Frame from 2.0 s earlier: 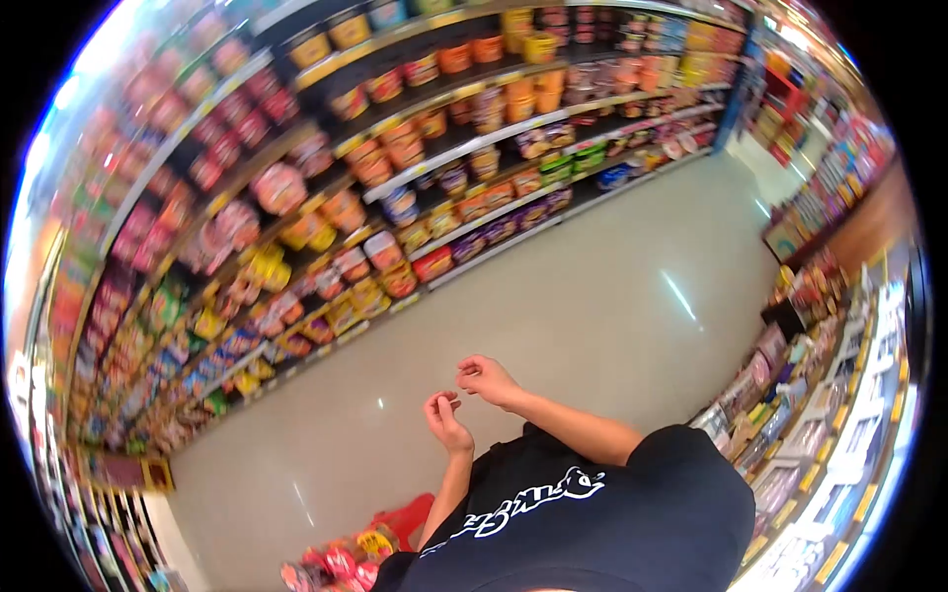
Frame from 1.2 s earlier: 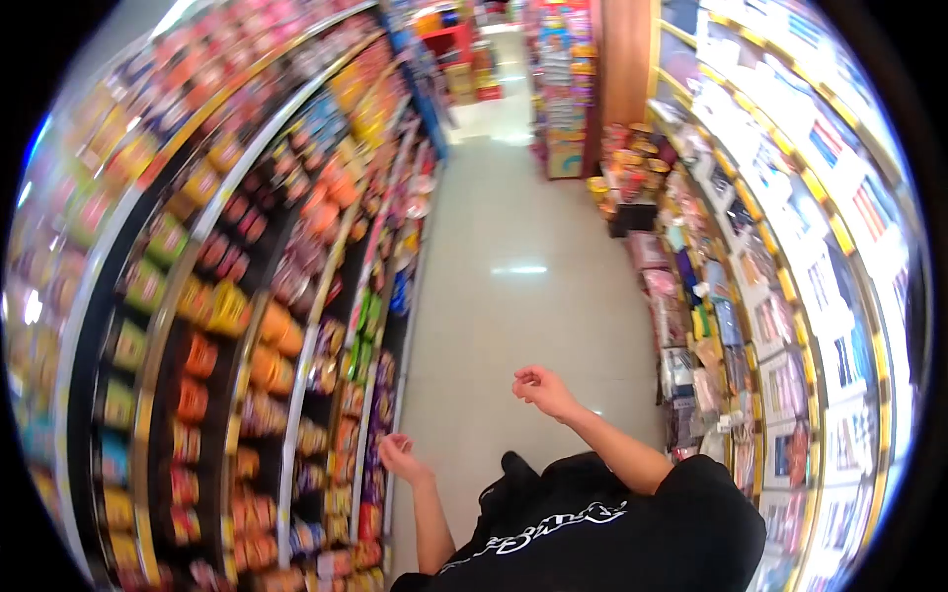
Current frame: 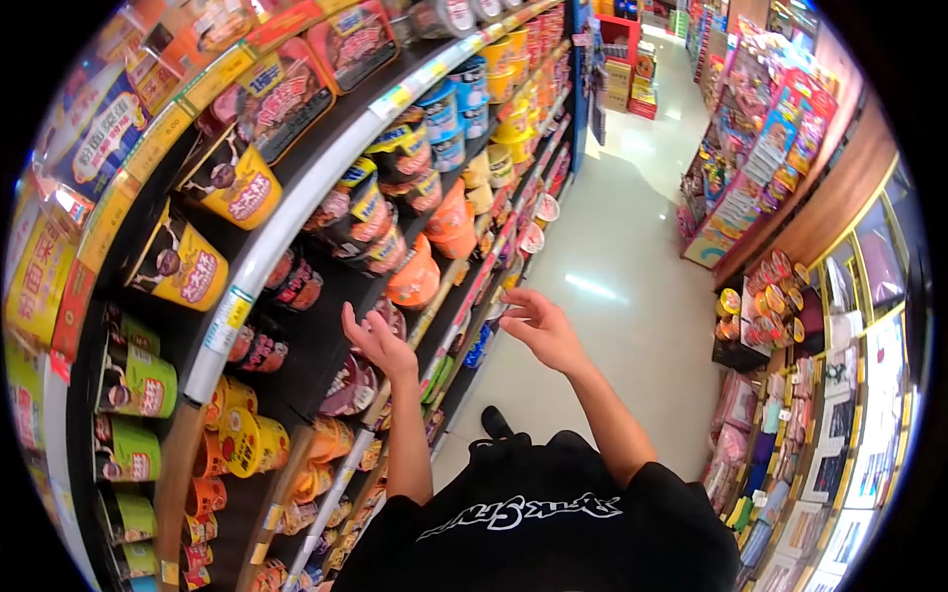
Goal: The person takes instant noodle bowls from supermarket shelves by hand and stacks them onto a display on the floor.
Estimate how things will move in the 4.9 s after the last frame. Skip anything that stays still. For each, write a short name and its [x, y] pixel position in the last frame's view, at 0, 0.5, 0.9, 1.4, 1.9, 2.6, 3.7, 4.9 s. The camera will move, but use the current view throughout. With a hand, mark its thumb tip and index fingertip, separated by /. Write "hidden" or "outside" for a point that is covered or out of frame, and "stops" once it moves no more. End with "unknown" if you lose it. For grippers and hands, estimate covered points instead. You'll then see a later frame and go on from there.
black noodle bowl with yellow label: [351, 209] [355, 212] [353, 210] [398, 294] outside outside hidden outside
left hand: [369, 314]/[348, 304] [315, 232]/[305, 223] [349, 211]/[319, 210] [452, 329]/[410, 349] outside outside unknown
right hand: [506, 322]/[507, 294] [383, 196]/[392, 176] [386, 180]/[378, 159] [440, 257]/[410, 233] outside outside unknown

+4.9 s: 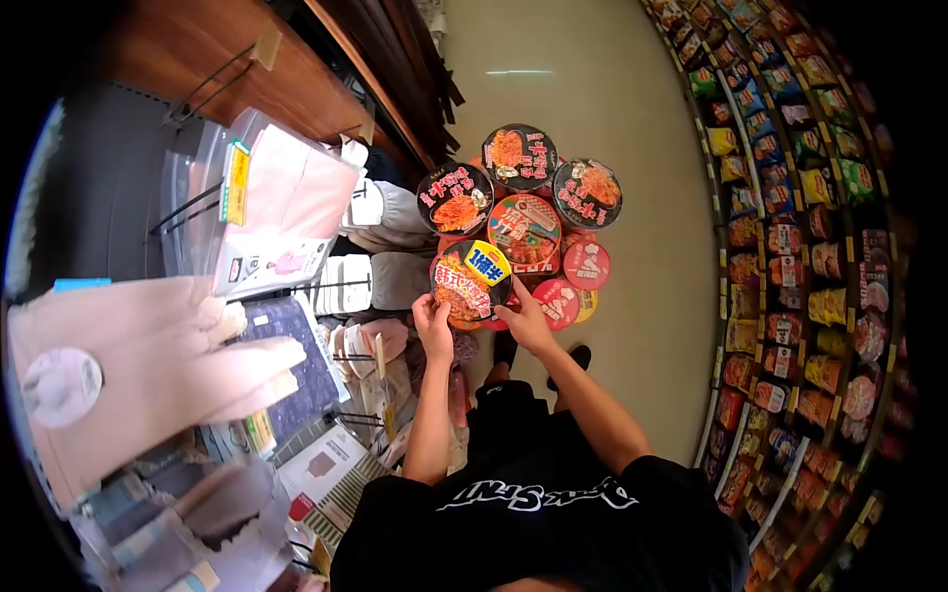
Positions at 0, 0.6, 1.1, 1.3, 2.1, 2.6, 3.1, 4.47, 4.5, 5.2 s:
left hand: [442, 303]/[433, 294] [440, 292]/[433, 285] [533, 333]/[514, 318] [703, 414]/[699, 392] [724, 560]/[724, 555] outside outside outside outside outside
right hand: [497, 309]/[507, 273] [501, 308]/[518, 278] [667, 432]/[686, 414] [695, 501]/[706, 493] outside outside outside outside outside outside

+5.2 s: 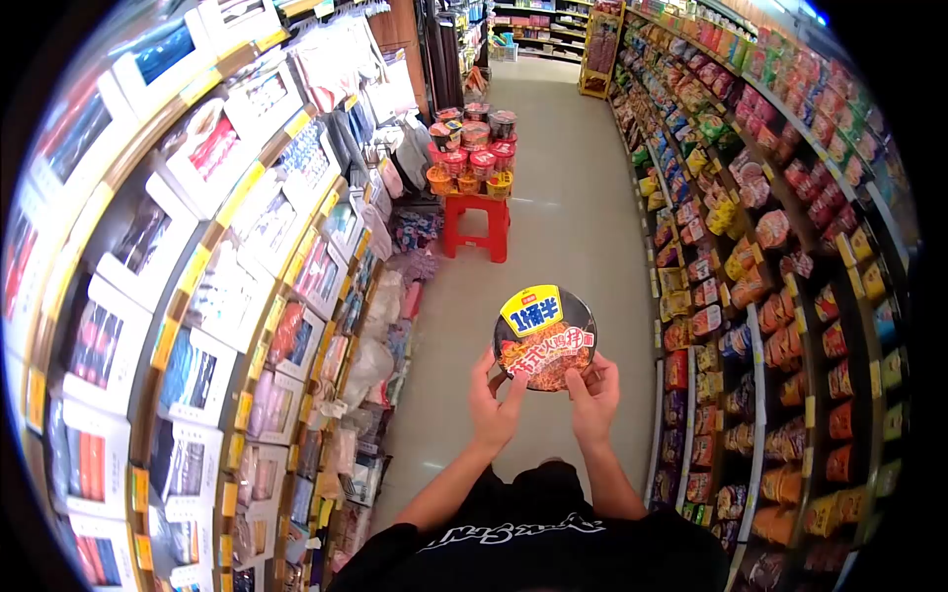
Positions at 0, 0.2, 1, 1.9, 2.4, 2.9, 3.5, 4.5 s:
black noodle bowl with yellow label: [545, 337] [530, 275] [498, 150] [473, 142] [472, 145] [471, 144] [474, 134] hidden
left hand: [522, 376]/[497, 350] [514, 300]/[492, 281] [486, 152]/[477, 148] [460, 134]/[454, 137] [459, 139]/[454, 139] [459, 140]/[453, 140] [472, 138]/[464, 135] [702, 410]/[704, 405]
right hand: [572, 370]/[586, 352] [555, 297]/[567, 284] [513, 157]/[519, 157] [483, 144]/[487, 147] [482, 146]/[485, 151] [481, 143]/[484, 148] [518, 146]/[526, 151] [693, 437]/[696, 447]

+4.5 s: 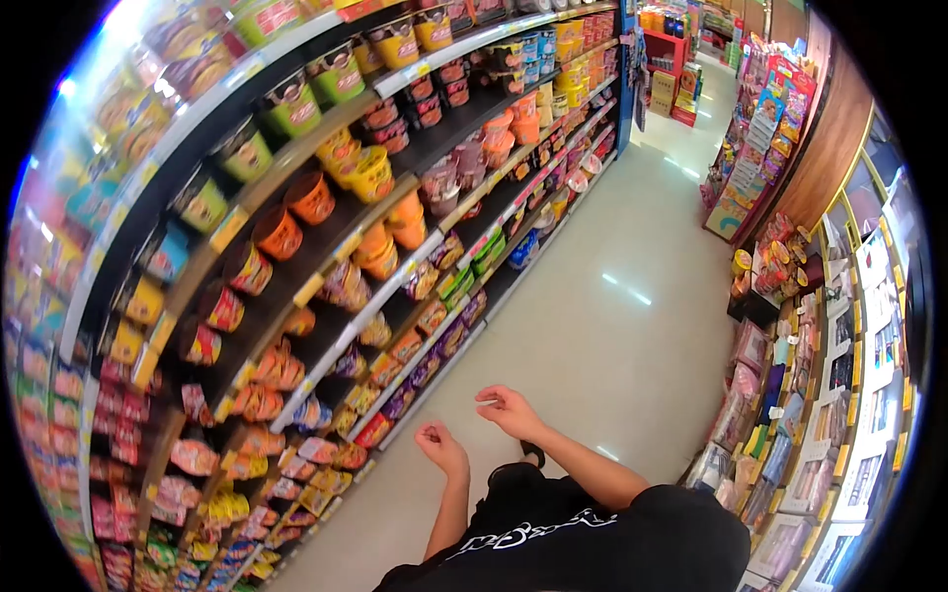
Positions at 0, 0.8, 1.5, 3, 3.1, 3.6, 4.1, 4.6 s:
black noodle bowl with yellow label: [504, 58] [504, 58] [508, 58] [566, 509] [544, 548] outside outside outside
left hand: [438, 421]/[429, 421] [512, 176]/[515, 179] [499, 49]/[490, 50] [609, 473]/[616, 516] [591, 520]/[596, 558] outside outside outside
right hand: [479, 410]/[478, 396] [568, 136]/[567, 134] [522, 42]/[524, 43] [567, 471]/[537, 480] [546, 515]/[518, 523] outside outside outside

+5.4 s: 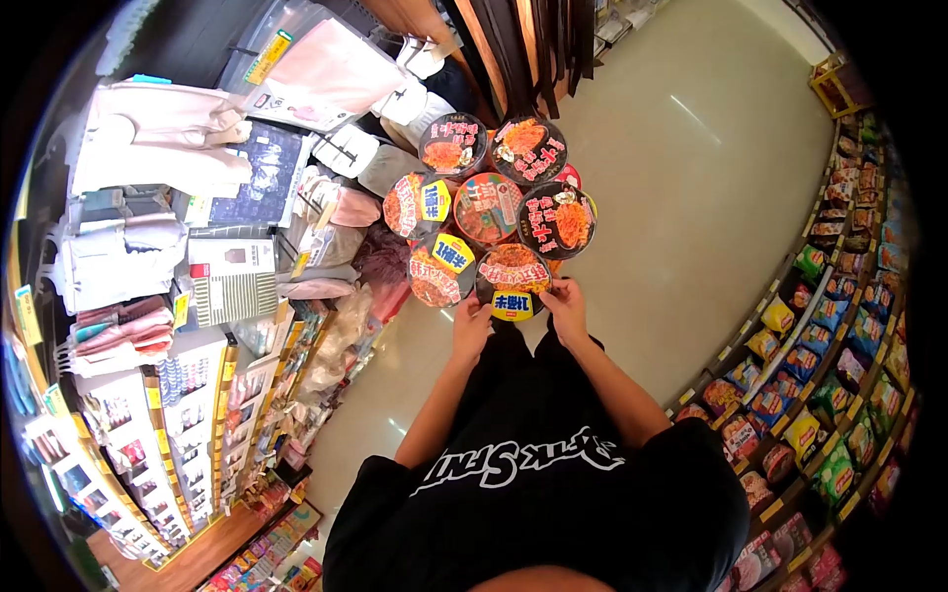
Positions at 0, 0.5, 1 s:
left hand: [488, 306]/[483, 300] [483, 301]/[482, 299] [483, 329]/[486, 336]
right hand: [543, 293]/[549, 283] [543, 293]/[550, 282] [553, 314]/[567, 302]

